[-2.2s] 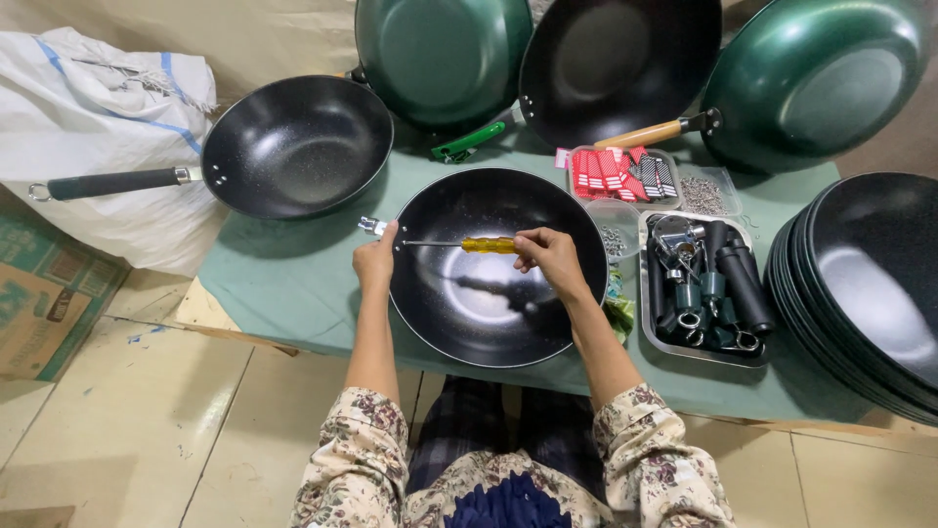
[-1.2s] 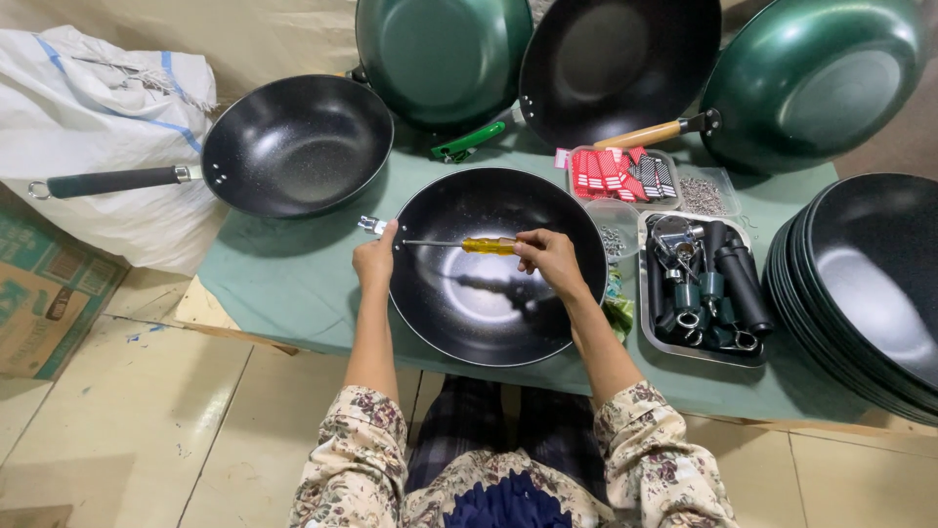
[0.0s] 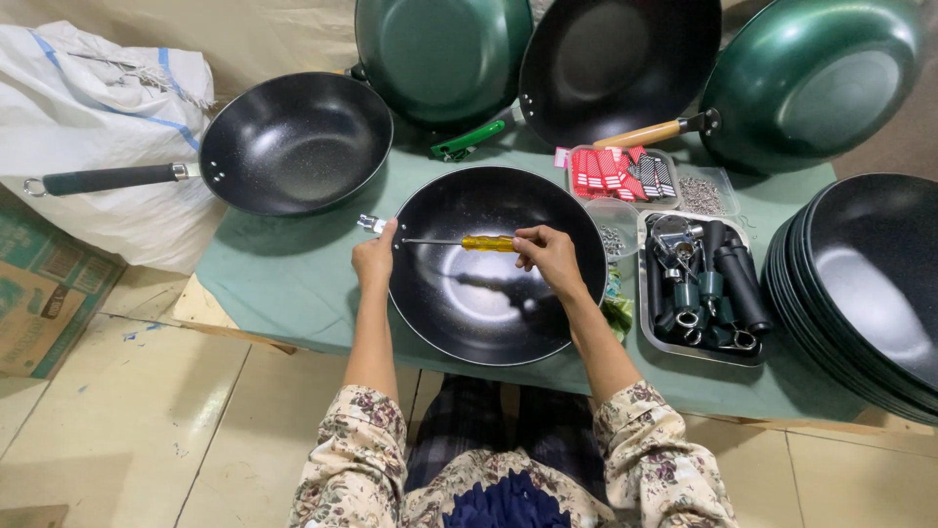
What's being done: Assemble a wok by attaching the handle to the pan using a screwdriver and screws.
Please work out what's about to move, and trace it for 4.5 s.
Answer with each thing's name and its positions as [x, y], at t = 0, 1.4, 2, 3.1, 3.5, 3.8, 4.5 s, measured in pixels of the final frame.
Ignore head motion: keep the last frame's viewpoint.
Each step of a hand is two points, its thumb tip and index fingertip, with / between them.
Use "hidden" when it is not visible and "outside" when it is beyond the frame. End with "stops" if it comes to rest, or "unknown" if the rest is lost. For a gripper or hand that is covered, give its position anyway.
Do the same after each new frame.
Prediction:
right hand: [512, 243]/[516, 234] [517, 246]/[517, 234] [515, 235]/[512, 253] [511, 242]/[517, 236] stops

